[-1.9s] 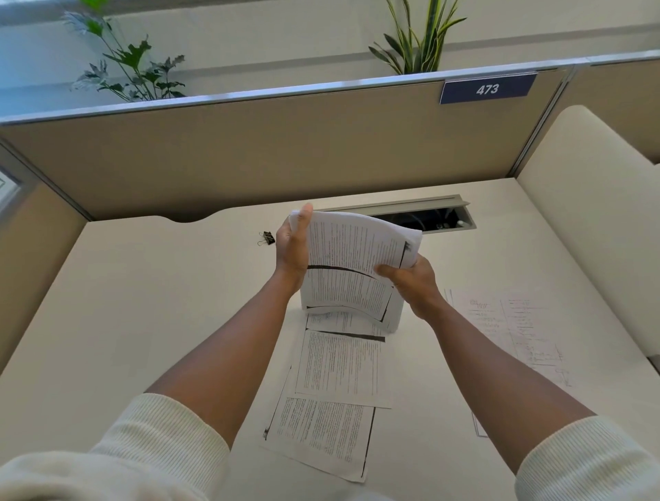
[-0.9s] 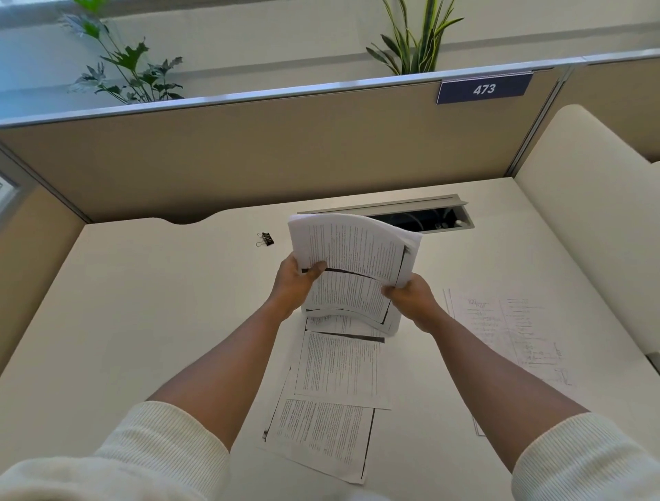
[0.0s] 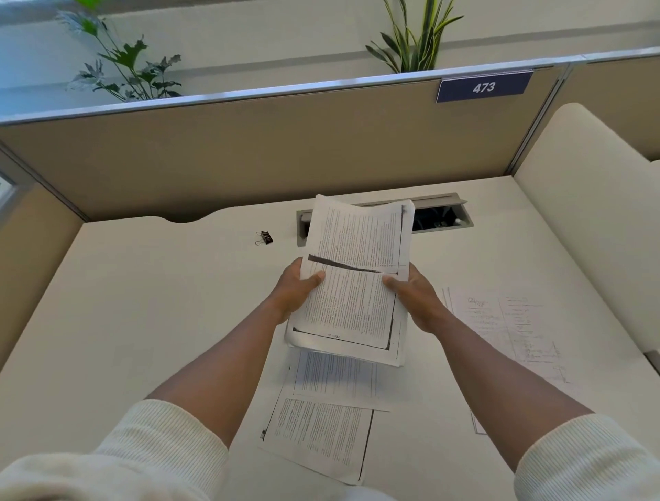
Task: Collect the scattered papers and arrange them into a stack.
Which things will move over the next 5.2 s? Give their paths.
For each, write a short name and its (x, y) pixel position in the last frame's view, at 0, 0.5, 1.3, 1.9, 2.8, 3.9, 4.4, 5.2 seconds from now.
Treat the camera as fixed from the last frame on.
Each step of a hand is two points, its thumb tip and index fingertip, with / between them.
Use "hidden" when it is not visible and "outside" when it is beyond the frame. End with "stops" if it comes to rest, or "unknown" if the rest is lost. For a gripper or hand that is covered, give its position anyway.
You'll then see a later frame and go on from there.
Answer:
thick stack of papers: (354, 279) (372, 293) (386, 307) (386, 313) (382, 316) (355, 302) (362, 290) (352, 281)
loose printed sheets: (328, 405) (328, 405) (333, 390) (326, 378) (293, 289) (353, 295) (365, 284) hidden
left hand: (323, 271)/(320, 263) (312, 299)/(302, 298) (321, 358)/(293, 350) (312, 344)/(293, 347) (306, 272)/(307, 263) (331, 284)/(330, 284) (333, 294)/(337, 283) (333, 267)/(322, 247)
right hand: (385, 278)/(384, 264) (402, 290)/(398, 276) (413, 306)/(410, 291) (414, 311)/(411, 295) (412, 316)/(407, 301) (404, 275)/(387, 278) (394, 286)/(398, 272) (374, 275)/(381, 257)

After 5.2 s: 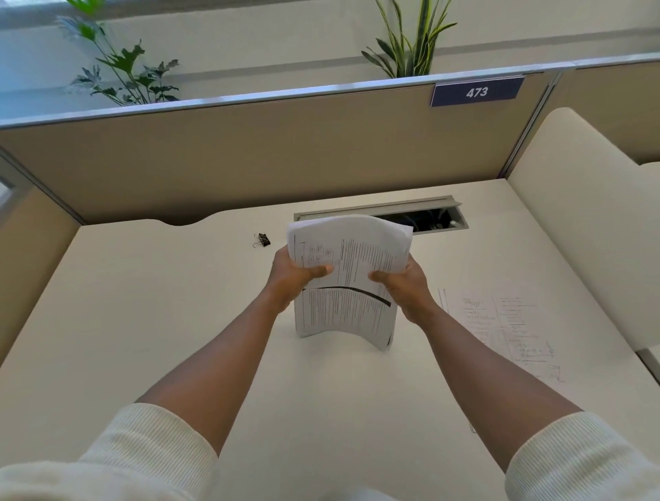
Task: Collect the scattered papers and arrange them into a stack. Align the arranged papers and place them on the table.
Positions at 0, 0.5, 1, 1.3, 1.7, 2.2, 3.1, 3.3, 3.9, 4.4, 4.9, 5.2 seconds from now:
thick stack of papers: (349, 282) (345, 277) (346, 279) (346, 280) (346, 284) (351, 278) (354, 296) (361, 304) (389, 337) (389, 341) (385, 346) (384, 345)
left hand: (330, 268)/(319, 249) (321, 232)/(314, 236) (292, 223)/(304, 237) (306, 223)/(311, 245) (326, 287)/(321, 275) (331, 280)/(326, 271) (335, 297)/(325, 286) (342, 303)/(334, 290) (373, 331)/(370, 320) (371, 333)/(368, 323) (368, 338)/(363, 329) (366, 338)/(359, 329)
right hand: (370, 275)/(377, 258) (364, 263)/(373, 251) (368, 241)/(372, 241) (367, 263)/(370, 257) (369, 290)/(369, 280) (371, 281)/(375, 268) (380, 299)/(379, 282) (388, 299)/(393, 277) (460, 336)/(473, 324) (483, 344)/(498, 337) (489, 361)/(538, 361) (481, 360)/(537, 365)

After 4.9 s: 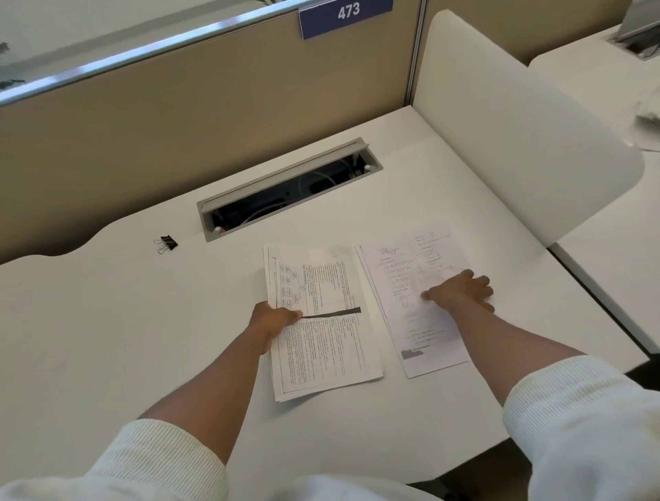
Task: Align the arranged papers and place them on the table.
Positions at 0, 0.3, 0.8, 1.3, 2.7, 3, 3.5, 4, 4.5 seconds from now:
thick stack of papers: (321, 317) (319, 317) (302, 319) (284, 325) (264, 299) (244, 271) (235, 267) (226, 263) (244, 272)
handwritten sheets: (424, 299) (411, 298) (393, 293) (363, 251) (235, 308) hidden hidden hidden hidden
left hand: (300, 316)/(295, 307) (298, 316)/(291, 308) (280, 320)/(271, 312) (257, 323)/(253, 317) (238, 299)/(241, 289) (222, 277)/(217, 266) (208, 256)/(193, 247) (131, 216)/(163, 240) (214, 269)/(211, 264)
right hand: (422, 300)/(465, 285) (414, 301)/(465, 289) (434, 285)/(439, 276) (418, 265)/(411, 255) (295, 294)/(309, 282) (269, 274)/(271, 260) (259, 259)/(261, 244) (253, 250)/(256, 237) (267, 257)/(266, 247)

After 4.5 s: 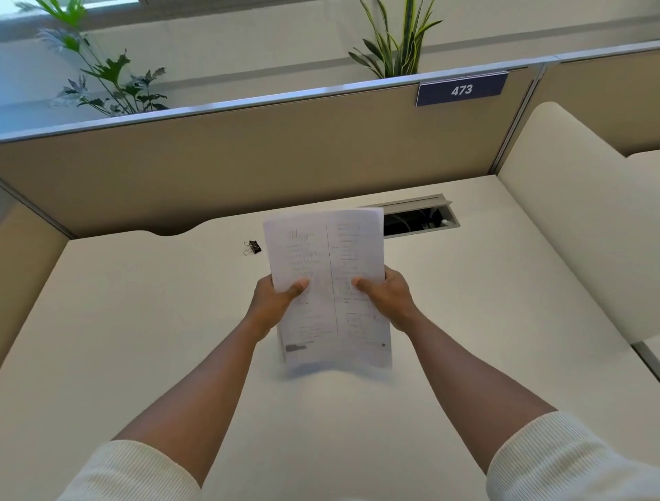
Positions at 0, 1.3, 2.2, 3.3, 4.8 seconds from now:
thick stack of papers: (330, 288) (326, 286) (329, 289) (308, 321) (299, 338)
left hand: (307, 279)/(302, 274) (308, 274)/(299, 262) (263, 231)/(288, 254) (255, 258)/(261, 266) (251, 288)/(251, 289)
right hand: (354, 280)/(355, 271) (346, 284)/(350, 270) (352, 300)/(351, 287) (333, 328)/(332, 314) (317, 271)/(326, 258)

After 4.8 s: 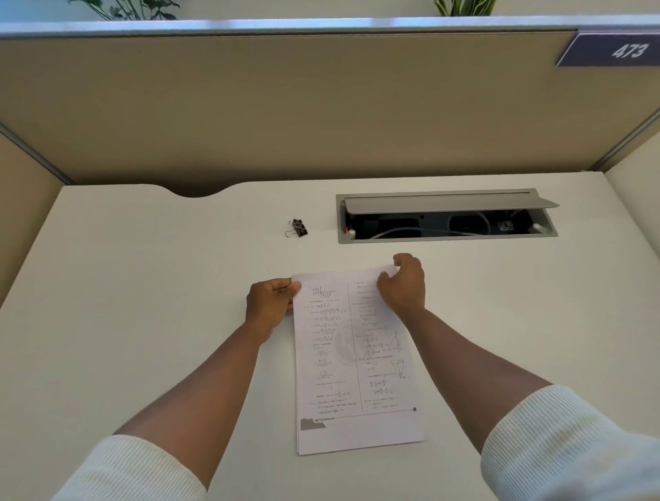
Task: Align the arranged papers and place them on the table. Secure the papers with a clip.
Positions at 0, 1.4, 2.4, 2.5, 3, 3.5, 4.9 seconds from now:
thick stack of papers: (355, 356) (341, 345) stops
black binder clip: (298, 227) (286, 238) (296, 277) (295, 277) (299, 260) (303, 260) (302, 264)
left hand: (298, 285)/(296, 284) (286, 276)/(280, 276) (288, 277)/(286, 277) (288, 277)/(285, 276) (289, 277)/(283, 276) (292, 275)/(288, 274) (294, 271)/(288, 262)
right hand: (385, 276)/(395, 259) (295, 234)/(294, 239) (293, 273)/(302, 268) (295, 276)/(303, 266) (304, 267)/(306, 251) (310, 259)/(302, 246) (303, 262)/(300, 249)

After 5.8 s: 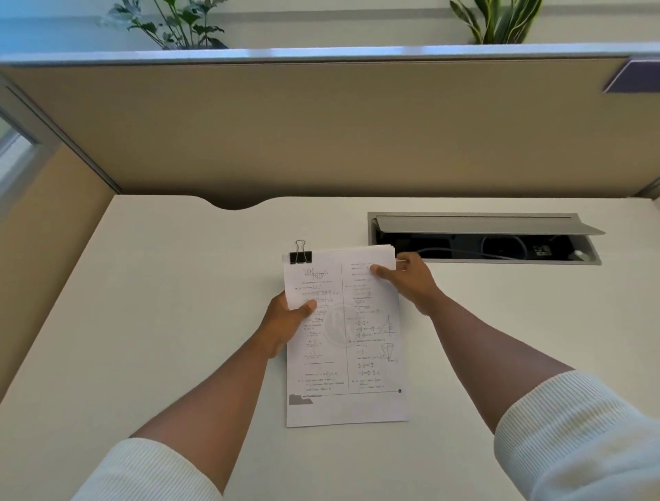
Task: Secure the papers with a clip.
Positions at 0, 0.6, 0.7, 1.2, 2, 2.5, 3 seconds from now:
thick stack of papers: (344, 333) (330, 272) (329, 254) (331, 236) (323, 247) (323, 256) (324, 261)
black binder clip: (300, 256) (277, 201) (275, 189) (276, 190) (294, 181) (295, 199) (295, 203)
left hand: (315, 301)/(312, 290) (310, 262)/(302, 248) (309, 250)/(300, 237) (311, 254)/(299, 241) (298, 257)/(288, 249) (298, 266)/(282, 260) (292, 270)/(275, 262)
right hand: (372, 266)/(396, 256) (366, 263)/(369, 252) (366, 251)/(369, 241) (366, 258)/(371, 236) (369, 263)/(360, 251) (369, 275)/(368, 276) (368, 278)/(368, 277)

